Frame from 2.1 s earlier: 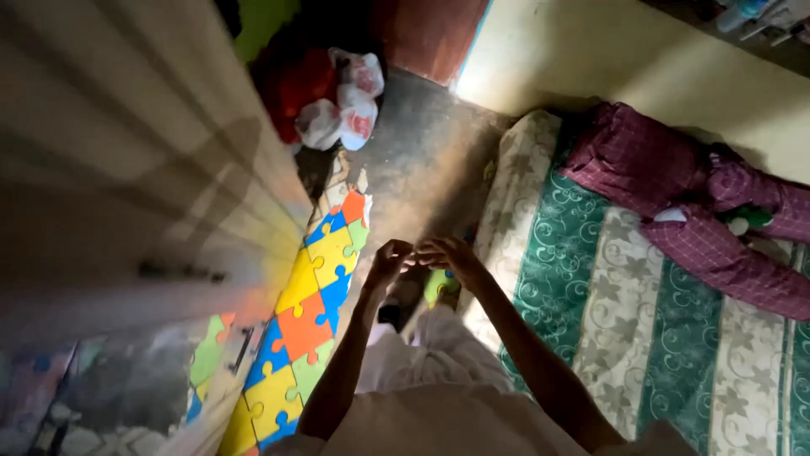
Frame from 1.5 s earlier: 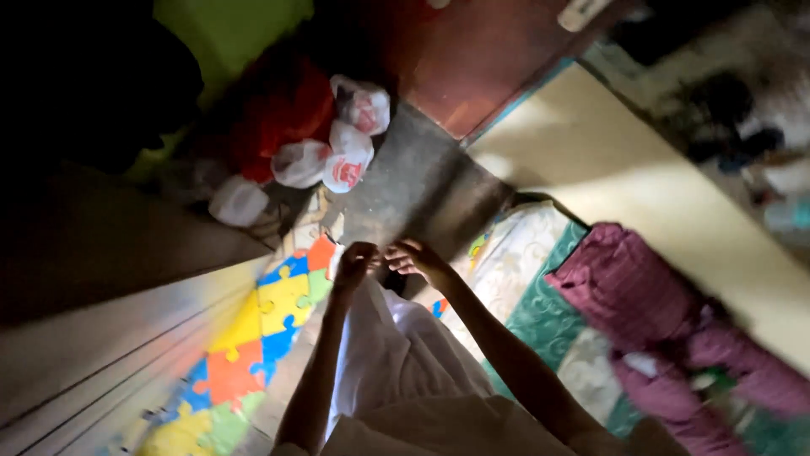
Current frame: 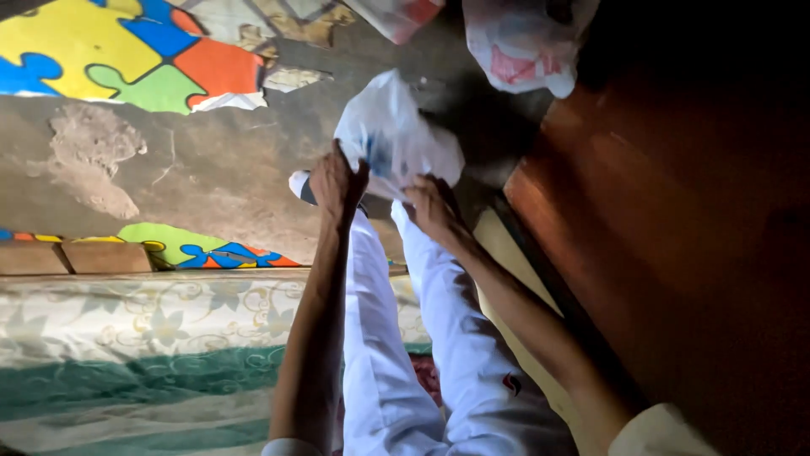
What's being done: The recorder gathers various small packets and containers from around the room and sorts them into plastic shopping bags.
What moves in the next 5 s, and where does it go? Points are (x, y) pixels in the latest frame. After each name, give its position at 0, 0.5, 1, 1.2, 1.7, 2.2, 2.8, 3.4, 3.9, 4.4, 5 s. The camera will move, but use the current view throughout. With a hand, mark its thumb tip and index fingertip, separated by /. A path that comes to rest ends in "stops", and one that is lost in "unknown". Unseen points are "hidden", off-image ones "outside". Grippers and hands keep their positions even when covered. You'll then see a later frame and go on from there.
white plastic shopping bag with red logo: (396, 137) (348, 196) (289, 214) (298, 218) (270, 231) (252, 249) (286, 295) outside outside outside hidden
blue and white plastic packet: hidden (325, 207) (268, 227) (274, 250) hidden hidden (295, 275) outside outside hidden hidden
left hand: (362, 163)/(339, 145) (301, 236)/(294, 220) (245, 264)/(245, 258) (219, 279)/(221, 269) (287, 316)/(294, 318) (141, 406)/(147, 408) (207, 372)/(203, 365) outside outside outside unknown
right hand: (402, 204)/(405, 191) (395, 268)/(397, 264) (361, 272)/(366, 267) (371, 265)/(375, 255) (320, 264)/(331, 246) (238, 216)/(225, 194) (306, 268)/(293, 260) outside unknown

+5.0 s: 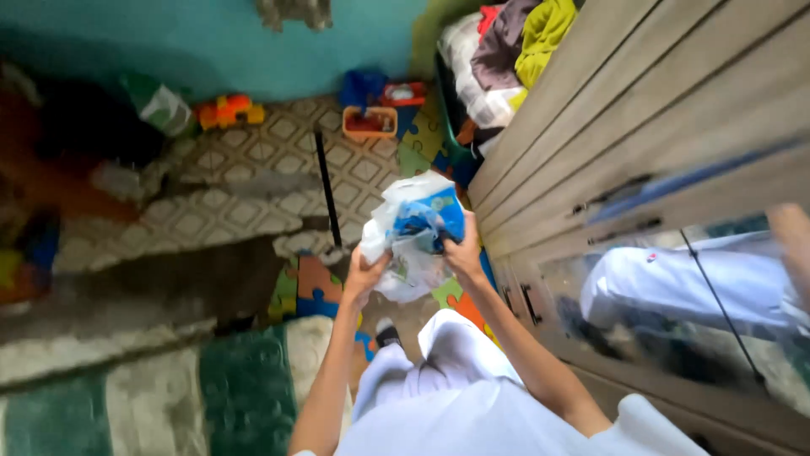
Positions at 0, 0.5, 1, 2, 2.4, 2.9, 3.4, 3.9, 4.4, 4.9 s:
white plastic shopping bag with red logo: (395, 260) (412, 133) (383, 50) outside (382, 1) (387, 20) (390, 32) (365, 22) outside (379, 1)
blue and white plastic packet: (425, 220) (415, 87) outside outside outside (337, 5) outside outside outside outside
green and white plastic packet: hidden hidden (369, 46) hidden hidden (376, 2) outside outside outside outside
left hand: (389, 264)/(383, 245) (400, 120)/(398, 110) (349, 34)/(350, 41) outside outside (340, 6)/(339, 5) (339, 1)/(341, 1) outside outside outside
right hand: (441, 231)/(451, 212) (422, 119)/(422, 96) (463, 2)/outside outside (364, 8)/(358, 1) (386, 11)/(385, 9) outside outside outside outside

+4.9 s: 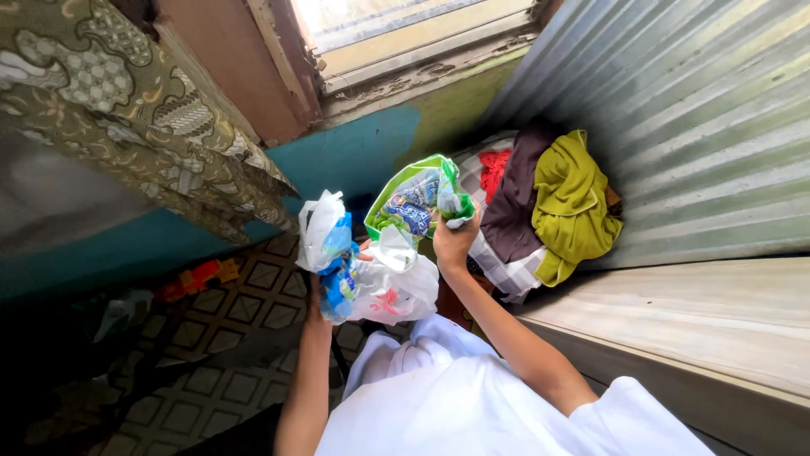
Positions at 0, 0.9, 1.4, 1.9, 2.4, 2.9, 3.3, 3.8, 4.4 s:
white plastic shopping bag with red logo: (392, 286) (350, 273) (374, 287) (381, 297) (380, 285) (360, 283) (394, 296) (364, 277) (450, 322)
blue and white plastic packet: (329, 251) (308, 238) (341, 217) (347, 232) hidden hidden hidden hidden hidden
green and white plastic packet: (418, 203) (430, 198) (388, 212) (393, 233) (431, 215) (421, 232) (389, 236) (404, 253) (498, 321)
left hand: (329, 251)/(360, 249) (309, 238)/(322, 229) (370, 233)/(371, 221) (384, 244)/(391, 235) (361, 251)/(365, 238) (398, 258)/(403, 253) (400, 248)/(398, 243) (388, 259)/(392, 257) (475, 325)/(479, 332)
right hand: (440, 207)/(453, 202) (506, 162)/(498, 158) (382, 263)/(373, 224) (395, 263)/(398, 213) (461, 203)/(453, 188) (443, 219)/(437, 200) (403, 263)/(393, 219) (410, 269)/(406, 241) (503, 338)/(514, 322)

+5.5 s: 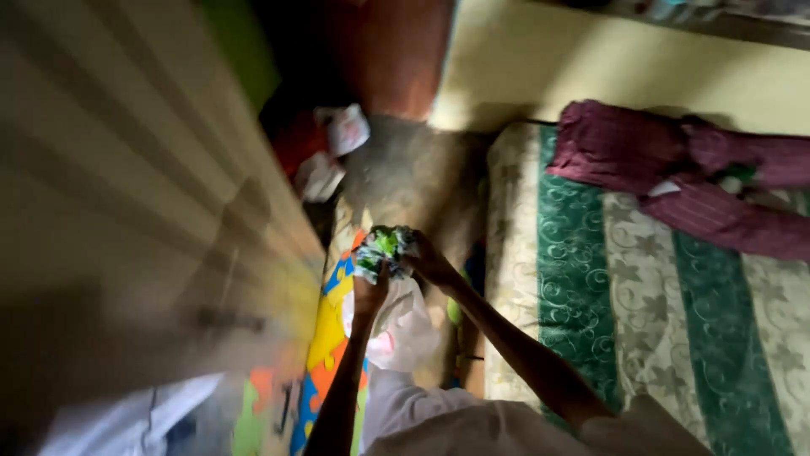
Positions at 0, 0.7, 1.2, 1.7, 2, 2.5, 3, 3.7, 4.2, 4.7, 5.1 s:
white plastic shopping bag with red logo: (395, 324) (454, 140) (463, 79) (462, 17) (454, 22) (458, 32) outside (425, 100) (420, 133) (411, 165) (436, 225)
green and white plastic packet: (383, 250) (490, 94) (480, 26) outside outside outside outside outside outside outside hidden
left hand: (387, 262)/(384, 256) (478, 104)/(473, 83) (470, 44)/(470, 38) outside outside/(452, 6) outside/(450, 6) outside (413, 134)/(412, 136) (422, 172)/(412, 201) (409, 207)/(388, 221) (452, 247)/(432, 274)
right hand: (398, 257)/(399, 234) (503, 83)/(499, 74) (484, 29)/(499, 7) outside outside outside (444, 23)/(439, 8) (405, 61)/(398, 57) (403, 74)/(399, 73) (418, 150)/(419, 156) (430, 257)/(426, 254)

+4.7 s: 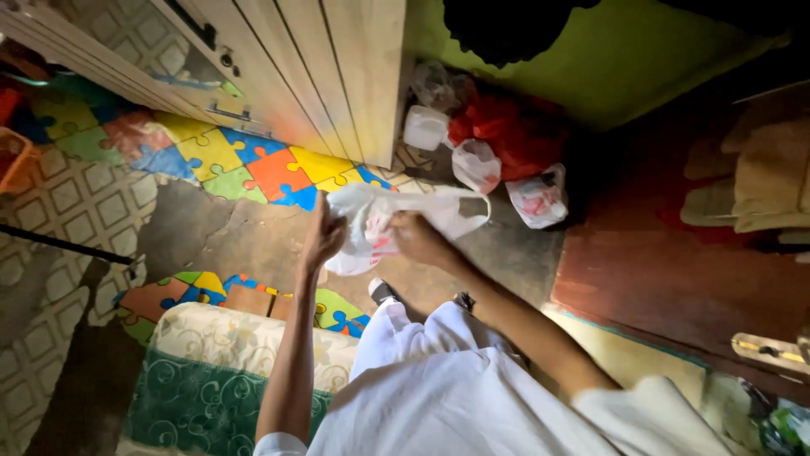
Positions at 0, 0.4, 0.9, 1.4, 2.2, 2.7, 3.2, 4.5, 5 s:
white plastic shopping bag with red logo: (386, 225) (330, 255) (326, 277) (291, 263) (219, 211) (206, 178) (199, 176) (172, 219) (127, 219)
wooden wardrobe drawer with black handle: (229, 114) (229, 114) (229, 114) (229, 114) (229, 114) (235, 112) (193, 146) (191, 148) (194, 120)
left hand: (341, 219)/(321, 190) (265, 256)/(240, 228) (263, 265)/(250, 257) (226, 274)/(219, 267) (189, 203)/(189, 202) (199, 188)/(199, 186) (193, 185)/(196, 184) (161, 228)/(166, 226) (110, 229)/(116, 226)
right hand: (395, 233)/(386, 232) (307, 247)/(317, 245) (334, 275)/(334, 275) (331, 244)/(344, 204) (213, 170)/(226, 177) (245, 130)/(245, 109) (206, 158)/(214, 163) (218, 150)/(224, 144) (197, 160)/(212, 141)

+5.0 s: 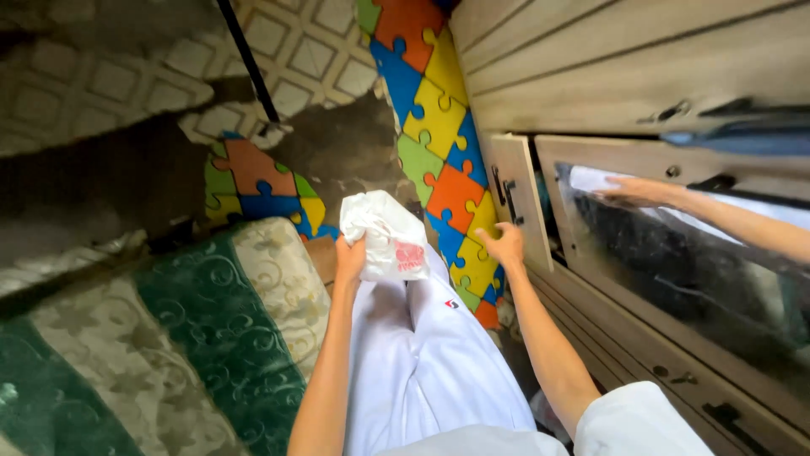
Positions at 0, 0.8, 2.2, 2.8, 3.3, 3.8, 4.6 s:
white plastic shopping bag with red logo: (385, 237) outside outside outside outside outside outside
left hand: (364, 230)/(366, 223) (238, 32)/outside outside outside outside outside outside
right hand: (476, 233)/(499, 224) outside outside outside outside outside outside

